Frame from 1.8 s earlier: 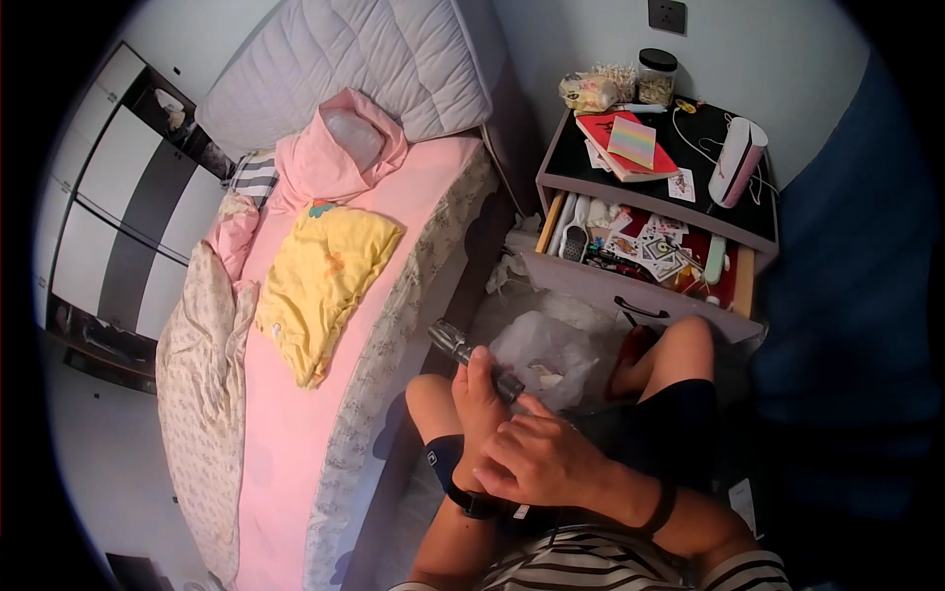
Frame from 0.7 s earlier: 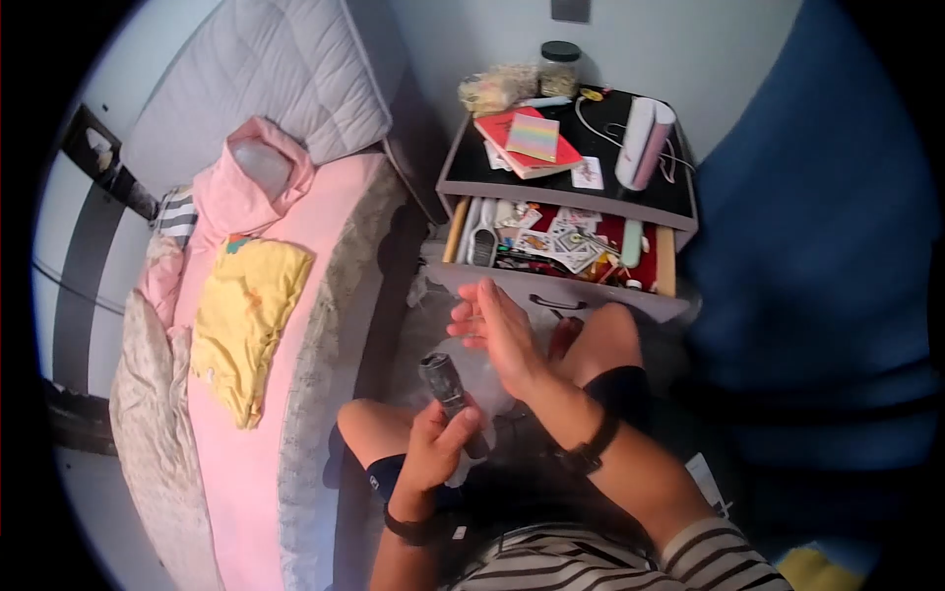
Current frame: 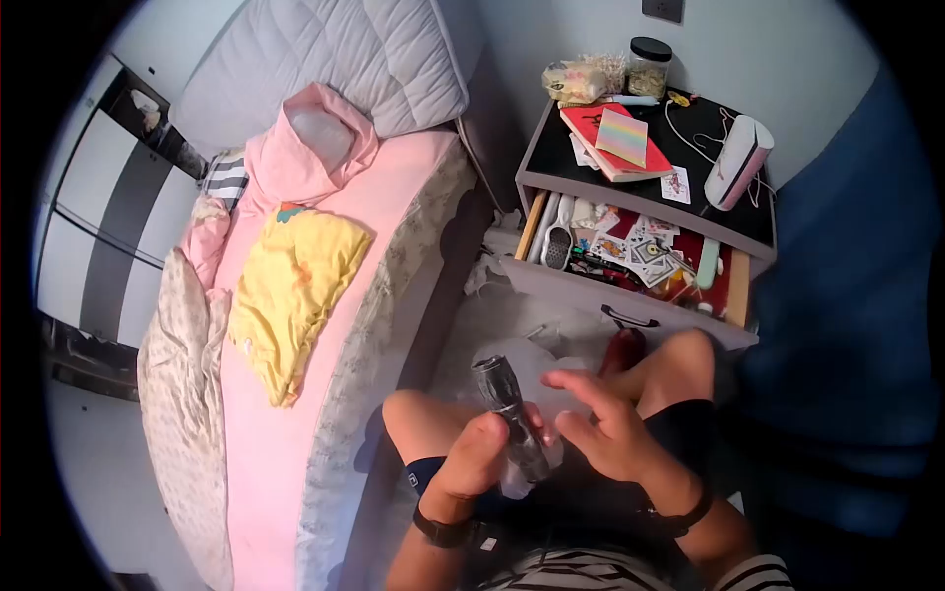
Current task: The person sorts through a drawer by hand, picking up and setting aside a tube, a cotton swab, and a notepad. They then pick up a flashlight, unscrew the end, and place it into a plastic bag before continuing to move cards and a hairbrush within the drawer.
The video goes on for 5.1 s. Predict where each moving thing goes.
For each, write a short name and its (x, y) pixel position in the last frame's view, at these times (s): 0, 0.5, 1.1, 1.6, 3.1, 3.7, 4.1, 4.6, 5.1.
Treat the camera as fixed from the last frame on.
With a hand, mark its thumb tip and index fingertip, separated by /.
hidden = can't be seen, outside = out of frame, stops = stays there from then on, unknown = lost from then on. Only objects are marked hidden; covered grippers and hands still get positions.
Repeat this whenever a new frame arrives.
black flashlight: (511, 417) (552, 349) (574, 325) (720, 279) hidden (722, 266) stops
translucent plastic bag: (534, 387) (552, 345) (565, 339) (540, 342) (493, 279) (477, 290) (475, 287) (458, 299) (446, 311)
bunch of dark pens: (601, 272) (601, 272) (601, 272) (601, 272) (601, 272) (589, 269) (597, 271) (626, 250) (494, 331)
bunch of playing cards: (645, 251) (645, 251) (645, 251) (645, 251) (625, 243) (633, 235) stops
left hand: (494, 424)/(540, 423) (569, 396)/(575, 388) (562, 350)/(565, 343) (490, 344)/(492, 339) (431, 244)/(443, 246) (389, 263)/(407, 255) (389, 262)/(411, 251) (360, 267)/(376, 255) (357, 298)/(367, 271)
right hand: (552, 418)/(551, 379) (551, 340)/(554, 297) (602, 338)/(590, 329) (735, 293)/(727, 279) (654, 272)/(628, 238) (602, 282)/(607, 269) (604, 284)/(615, 287) (637, 255)/(645, 268) (517, 340)/(525, 339)

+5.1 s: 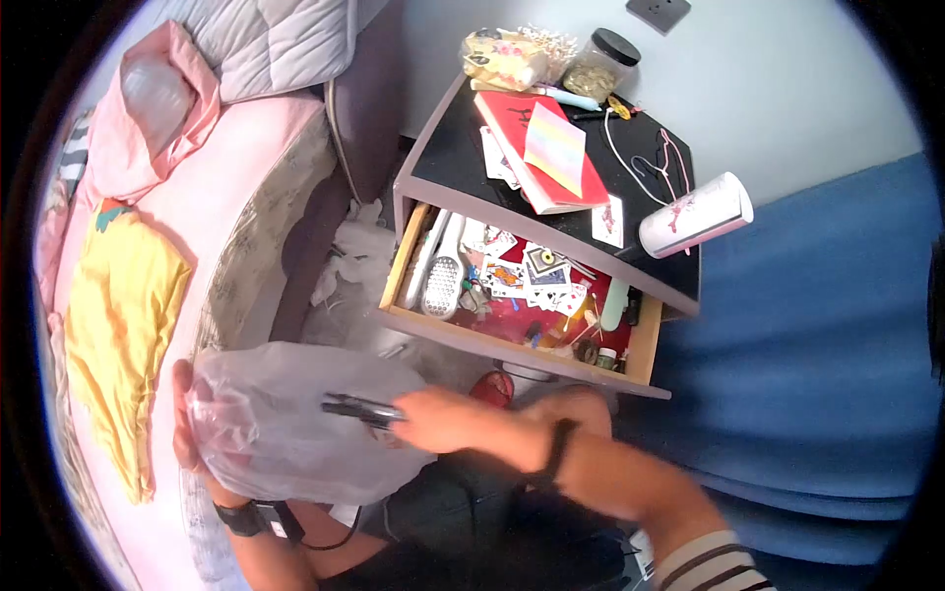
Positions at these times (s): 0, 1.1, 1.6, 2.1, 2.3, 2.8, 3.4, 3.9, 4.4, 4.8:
translucent plastic bag: (303, 421) (316, 393) (324, 396) (326, 397) (328, 396) (336, 396) (334, 397) (331, 398) (323, 403) (321, 401)
bunch of dark pens: (363, 409) (378, 383) (383, 385) (385, 385) (387, 385) (398, 389) (392, 391) (389, 391) (382, 397) (381, 396)
bunch of playing cards: (539, 273) (544, 278) (555, 297) (586, 289) stops
small black and gold tube: hidden hidden hidden (541, 311) (548, 299) (362, 386) hidden hidden hidden hidden
left hand: (179, 429)/(182, 360) (174, 392)/(192, 331) (182, 387)/(199, 331) (183, 385)/(197, 330) (183, 382)/(201, 327) (186, 394)/(201, 336) (179, 375)/(202, 324) (204, 366)/(208, 325) (172, 373)/(188, 341) unknown
right hand: (399, 429)/(405, 418) (569, 321)/(564, 309) (550, 302)/(542, 285) (554, 320)/(551, 309) (554, 311)/(556, 300) (473, 445)/(459, 432) (599, 324)/(602, 326) (599, 332)/(603, 334) (612, 321)/(614, 320) (604, 332)/(598, 329)

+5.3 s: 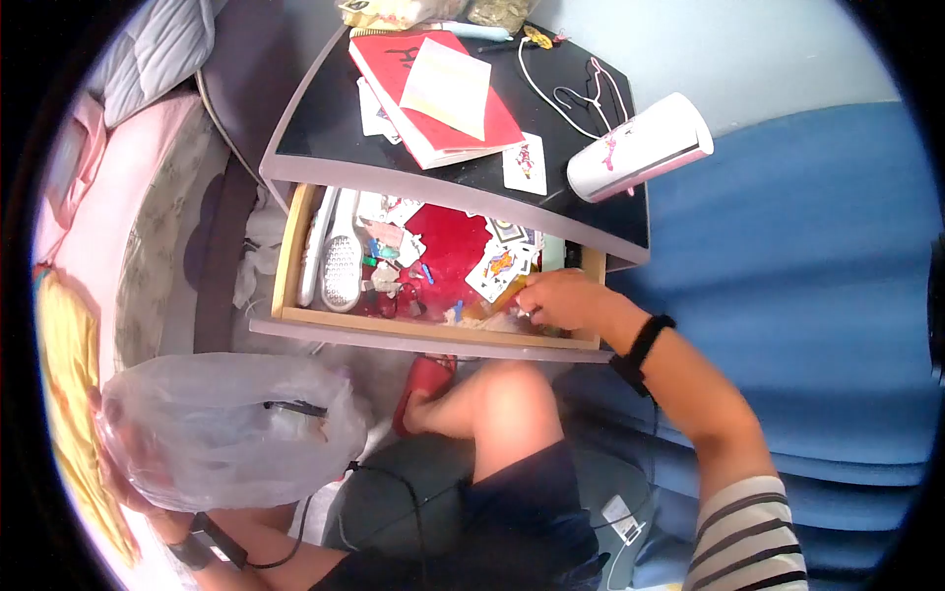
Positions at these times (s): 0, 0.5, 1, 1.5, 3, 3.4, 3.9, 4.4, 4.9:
translucent plastic bag: (233, 430) (228, 437) (225, 441) (252, 425) (242, 418) (245, 414) (241, 414) (234, 421) (233, 421)
bunch of dark pens: (297, 406) (290, 419) (269, 412) (314, 399) (306, 386) (308, 382) (304, 385) stops
cotton swabs and small scraps: (523, 310) (419, 371) (286, 436) hidden hidden hidden hidden hidden hidden
left hand: (99, 449)/(100, 393) (105, 461)/(101, 396) (98, 468)/(95, 405) (109, 462)/(111, 393) (100, 451)/(107, 380) (107, 450)/(111, 373) (104, 449)/(109, 372) (102, 445)/(103, 386) (101, 448)/(104, 385)
right hand: (535, 315)/(531, 311) (453, 391)/(446, 368) (303, 432)/(291, 417) (534, 307)/(525, 297) (425, 302)/(421, 294) (415, 301)/(420, 292) (438, 243)/(438, 242) (438, 281)/(441, 274) (414, 242)/(419, 237)

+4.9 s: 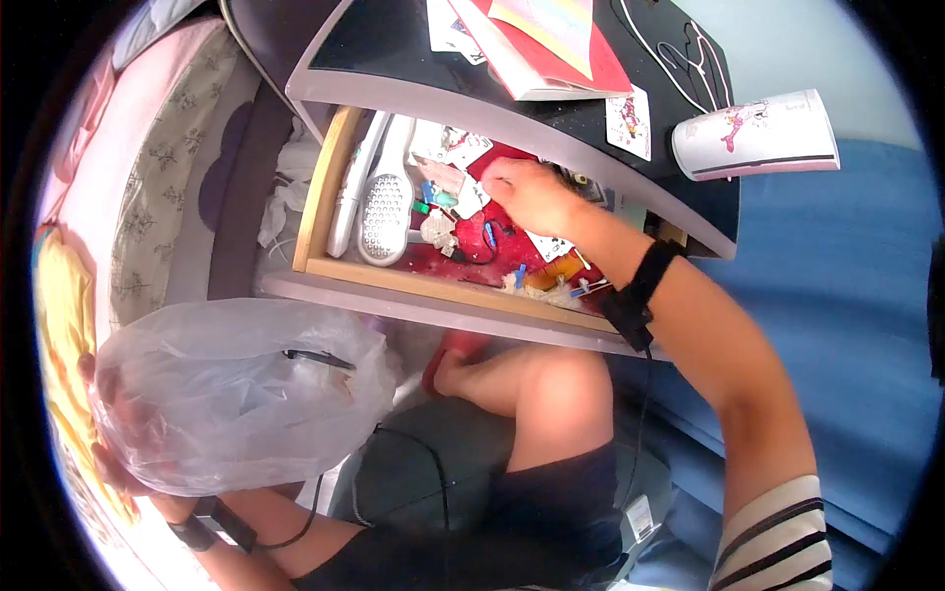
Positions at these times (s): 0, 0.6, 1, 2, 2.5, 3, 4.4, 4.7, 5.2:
translucent plastic bag: (241, 394) (235, 396) (234, 399) (231, 400) (227, 400) (231, 398) (209, 406) (213, 408) (242, 401)
bunch of dark pens: (320, 358) (311, 359) (307, 364) (301, 369) (295, 374) (298, 378) (261, 382) (266, 387) (313, 376)
white brush-shaped foot file: (387, 207) (387, 207) (387, 207) (387, 207) (387, 207) (387, 207) (360, 216) (493, 228) (660, 256)
small blue packet: hidden hidden hidden hidden (439, 227) (506, 161) hidden hidden hidden
left hand: (91, 440)/(94, 361) (95, 445)/(94, 361) (97, 446)/(93, 362) (100, 445)/(95, 363) (100, 441)/(93, 359) (97, 443)/(94, 355) (97, 455)/(93, 357) stops
right hand: (480, 191)/(486, 185) (457, 198)/(458, 188) (457, 190)/(467, 179) (446, 232)/(448, 228) (448, 218)/(449, 218) (517, 182)/(514, 190) (381, 210)/(400, 210) (531, 215)/(517, 214) (659, 245)/(667, 244)

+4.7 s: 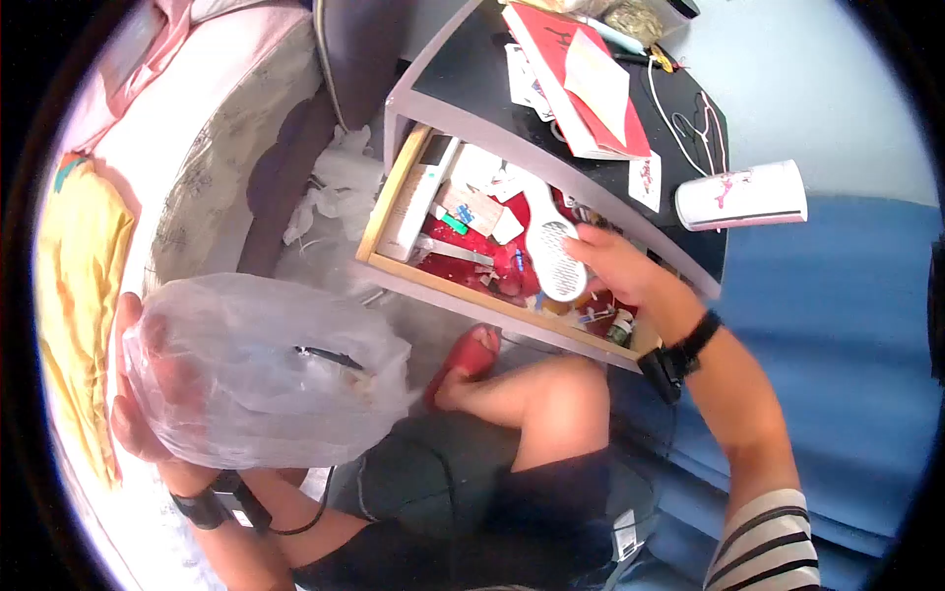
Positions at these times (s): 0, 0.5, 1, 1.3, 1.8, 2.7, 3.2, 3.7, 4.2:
translucent plastic bag: (267, 369) (291, 370) (307, 372) (305, 373) (300, 371) (288, 371) stops
bunch of dark pens: (329, 356) (364, 357) (375, 357) (376, 360) (373, 355) (356, 359) (346, 378) stops
white brush-shaped foot file: (552, 248) (662, 287) (676, 295) (675, 301) (699, 299) stops
bunch of playing cards: (594, 252) (594, 252) (594, 252) (594, 252) (584, 234) (562, 237) (617, 272) (687, 156) (696, 150)
left hand: (117, 397)/(135, 297) (120, 390)/(139, 295) (119, 381)/(140, 292) (120, 381)/(140, 293) (122, 379)/(140, 291) (129, 387)/(147, 294) (123, 375)/(145, 289) (126, 381)/(145, 288) (128, 388)/(145, 292)
right hand: (564, 246)/(550, 245) (657, 282)/(663, 283) (659, 288)/(669, 280) (649, 289)/(660, 268) (576, 263)/(584, 236) (543, 262)/(589, 211) (611, 291)/(618, 259) (685, 168)/(705, 124) (692, 159)/(696, 134)

